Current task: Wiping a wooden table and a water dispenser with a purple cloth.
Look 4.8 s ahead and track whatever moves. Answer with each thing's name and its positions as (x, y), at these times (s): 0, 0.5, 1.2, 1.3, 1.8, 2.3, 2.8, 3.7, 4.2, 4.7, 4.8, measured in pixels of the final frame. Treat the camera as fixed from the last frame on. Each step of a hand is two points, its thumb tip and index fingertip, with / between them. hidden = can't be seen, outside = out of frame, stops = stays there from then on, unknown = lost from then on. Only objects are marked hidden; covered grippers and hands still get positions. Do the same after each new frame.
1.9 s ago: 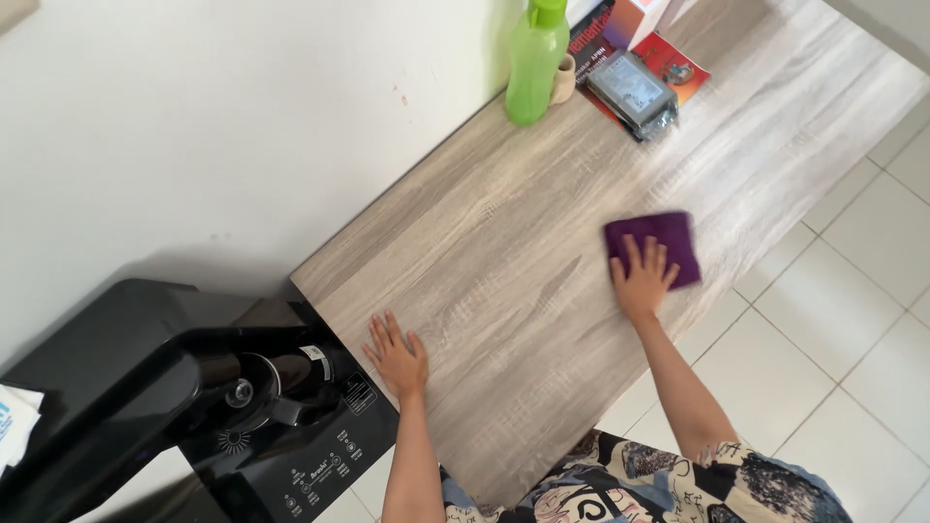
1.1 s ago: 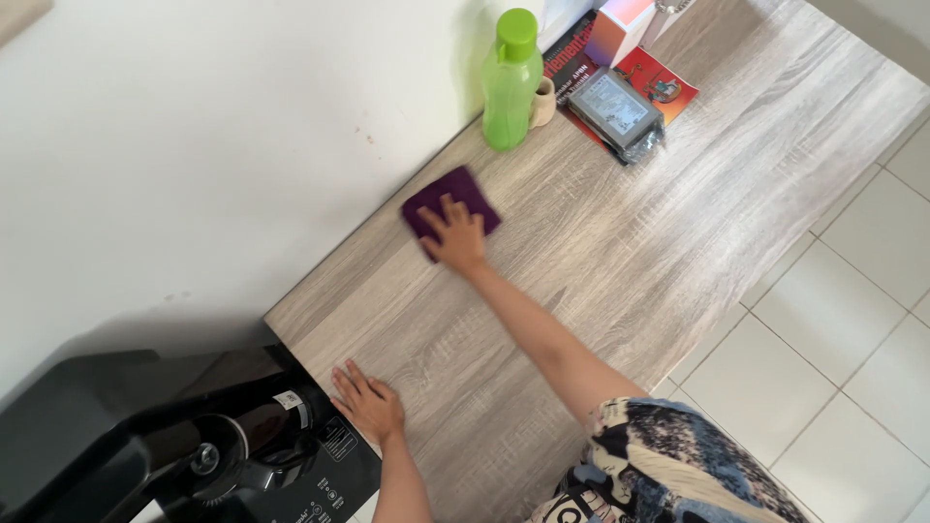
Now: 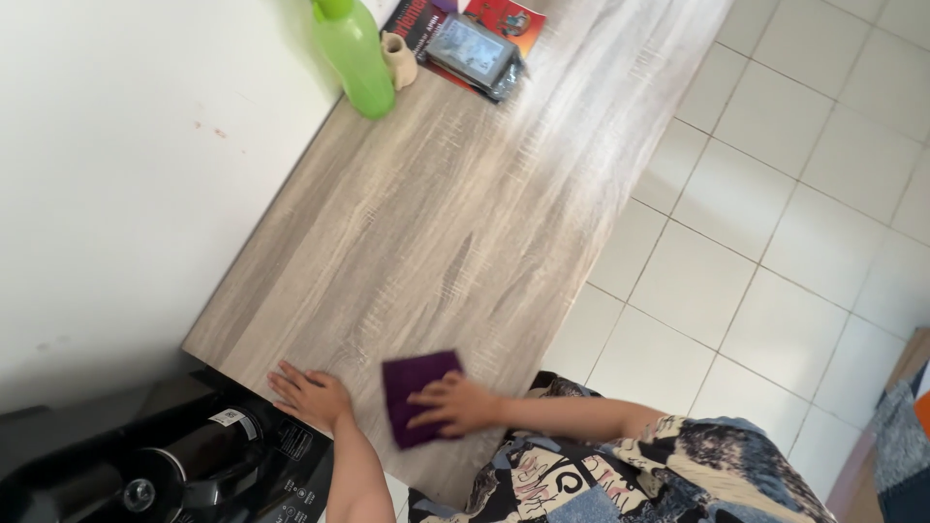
purple cloth: (424, 398) (502, 297) (556, 262) (554, 271) (564, 248) (572, 228) (576, 230) (591, 194) (561, 190) (551, 229) (568, 208)
left hand: (307, 370)/(278, 360) (308, 374)/(276, 365) (383, 307)/(345, 308) (382, 306)/(344, 307) (381, 303)/(346, 301) stops
right hand: (441, 432)/(409, 424) (486, 338)/(473, 310) (548, 272)/(539, 245) (546, 274)/(537, 251) (553, 255)/(549, 244) (546, 247)/(547, 227) (548, 245)/(554, 228) (551, 226)/(556, 194) (530, 237)/(526, 203) (529, 277)/(523, 240) (535, 254)/(533, 219)

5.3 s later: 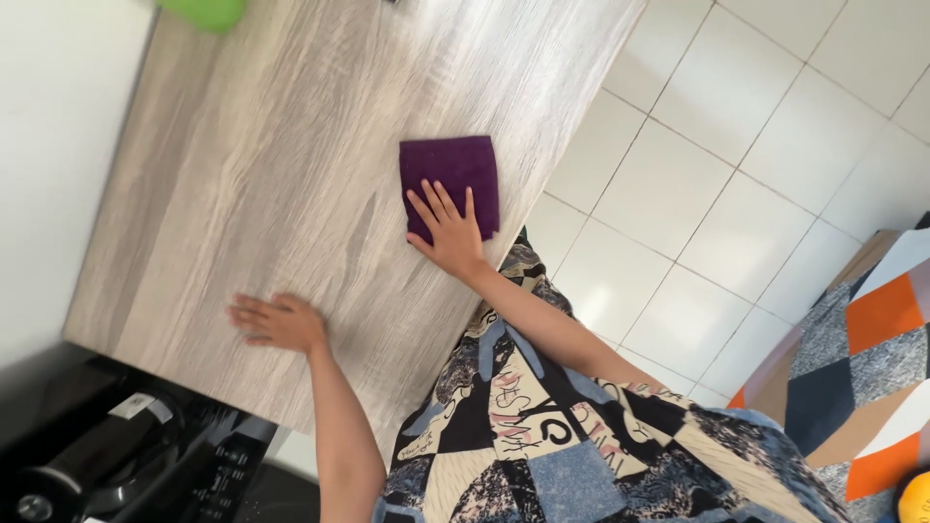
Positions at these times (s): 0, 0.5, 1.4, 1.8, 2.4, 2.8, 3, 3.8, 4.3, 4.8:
purple cloth: (449, 189) (509, 84) (499, 13) (487, 161) (322, 73) (439, 128) (491, 55) outside outside outside
left hand: (275, 294)/(235, 298) (349, 213)/(311, 205) (360, 200)/(319, 194) (364, 200)/(322, 193) (371, 207)/(329, 200) (365, 210)/(323, 204) (365, 221)/(322, 215) (420, 67)/(376, 71) (428, 71)/(382, 69) (426, 77)/(378, 73)
right hand: (406, 235)/(410, 189) (471, 133)/(472, 85) (457, 66)/(457, 22) (480, 217)/(459, 170) (308, 128)/(279, 67) (425, 174)/(405, 121) (461, 106)/(459, 45) outside outside outside

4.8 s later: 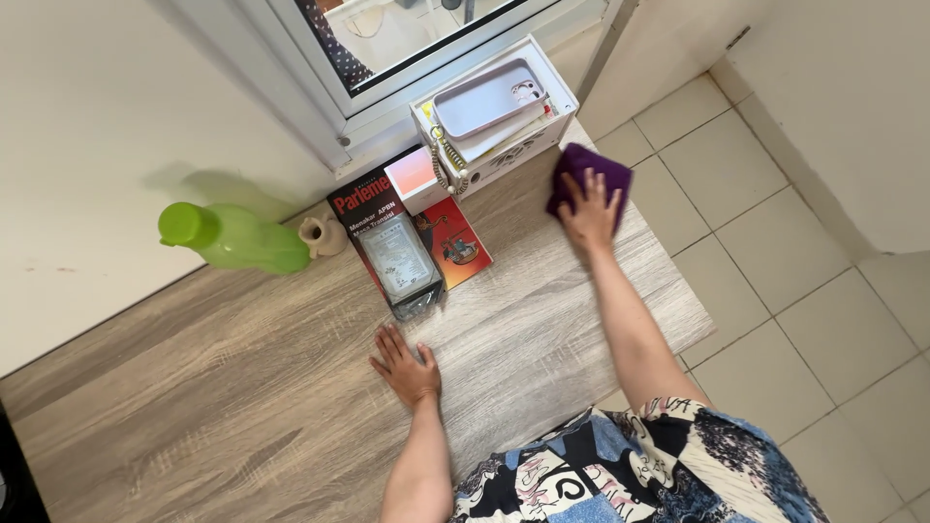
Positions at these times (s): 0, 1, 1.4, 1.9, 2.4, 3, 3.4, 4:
purple cloth: (589, 190) (457, 395) (413, 417) (357, 404) (317, 457) (363, 361) (232, 407) (330, 421)
left hand: (419, 344)/(387, 324) (413, 354)/(396, 331) (437, 418)/(395, 397) (384, 411)/(359, 380) (355, 460)/(321, 431) (390, 383)/(377, 344) (266, 398)/(224, 385) (366, 424)/(336, 394)
right hand: (552, 204)/(562, 172) (432, 425)/(427, 388) (472, 343)/(483, 318) (470, 349)/(482, 317) (474, 346)/(485, 315) (486, 347)/(496, 316) stops

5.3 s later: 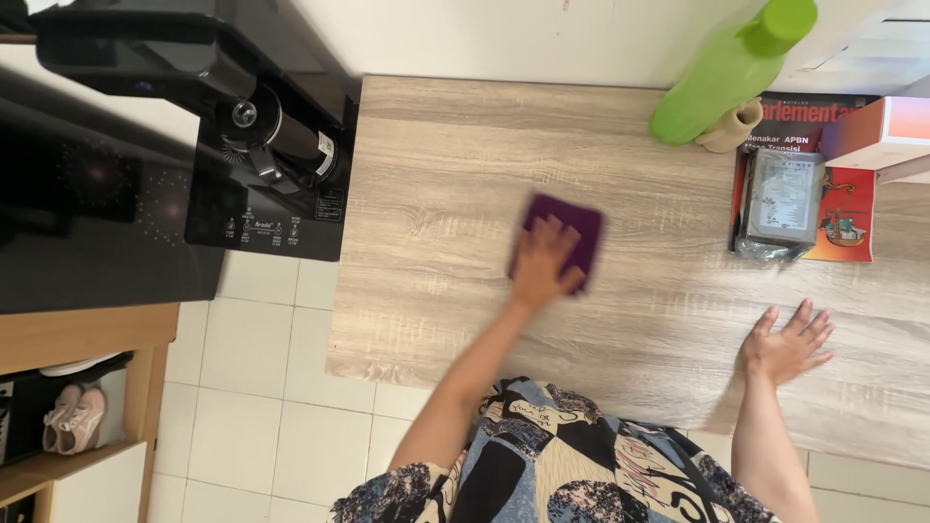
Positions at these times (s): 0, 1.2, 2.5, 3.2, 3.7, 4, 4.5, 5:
purple cloth: (557, 244) (400, 147) (601, 299) (604, 289) (546, 282) (535, 224) (647, 192) (640, 253)
left hand: (584, 271)/(575, 228) (430, 153)/(402, 125) (627, 321)/(612, 275) (450, 287)/(419, 263) stops
right hand: (773, 306)/(812, 297) (773, 305)/(813, 295) (783, 315)/(823, 304) (538, 306)/(553, 272) (493, 323)/(507, 278) (492, 271)/(494, 224) (605, 190)/(633, 157) (604, 249)/(630, 220)

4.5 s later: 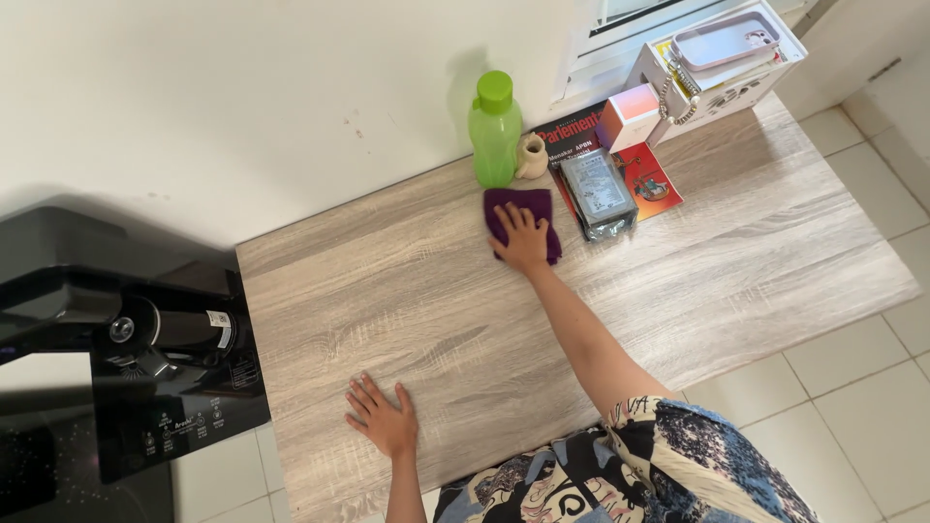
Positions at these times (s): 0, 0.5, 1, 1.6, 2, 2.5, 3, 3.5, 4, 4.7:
purple cloth: (522, 225) (541, 274) (645, 304) (703, 287) (678, 296) (816, 221) (767, 227) (726, 170) (837, 207) (804, 244)
left hand: (399, 384)/(360, 373) (396, 380)/(357, 370) (396, 379)/(356, 370) (424, 365)/(382, 359) (558, 315)/(509, 303) (565, 313)/(523, 295) stops
right hand: (490, 238)/(497, 205) (513, 285)/(520, 252) (607, 296)/(625, 268) (671, 289)/(679, 263) (648, 320)/(647, 285) (774, 214)/(793, 193) (729, 231)/(740, 202) (697, 180)/(690, 160) (801, 201)/(805, 179) (774, 242)/(784, 215)

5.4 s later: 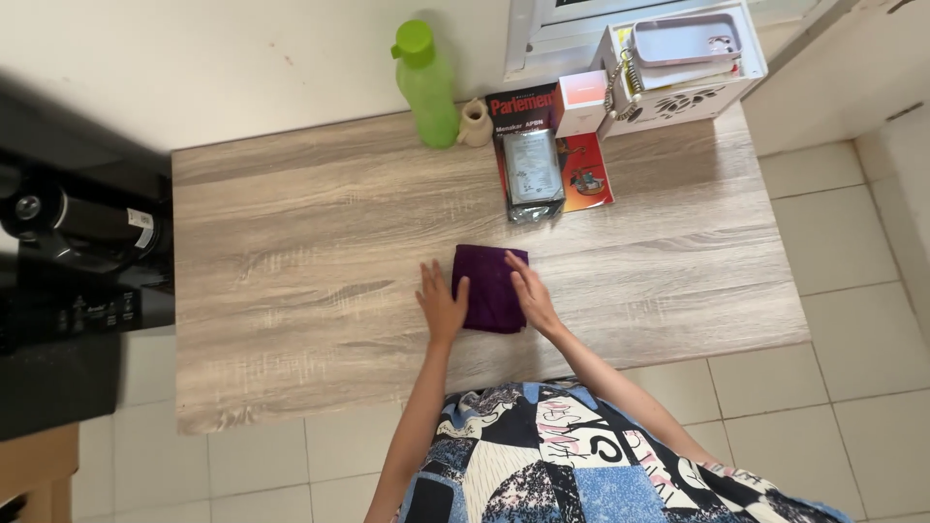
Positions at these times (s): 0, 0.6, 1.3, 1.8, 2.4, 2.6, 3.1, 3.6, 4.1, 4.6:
purple cloth: (490, 288) (425, 280) (440, 304) (340, 350) (451, 305) (420, 330) (242, 388) (337, 350) (474, 329) (503, 318)
left hand: (467, 277)/(435, 259) (445, 292)/(430, 259) (466, 315)/(444, 283) (360, 357)/(338, 330) (478, 328)/(457, 289) (446, 352)/(425, 315) (277, 371)/(232, 377) (370, 359)/(342, 332) (500, 356)/(484, 313) (390, 327)/(366, 312)
right hand: (512, 273)/(509, 250) (539, 287)/(547, 261) (545, 286)/(554, 259) (552, 282)/(558, 256) (554, 277)/(561, 251) (555, 278)/(563, 252) (558, 276)/(565, 251) (563, 276)/(569, 253) (549, 281)/(557, 261) (477, 300)/(491, 267)

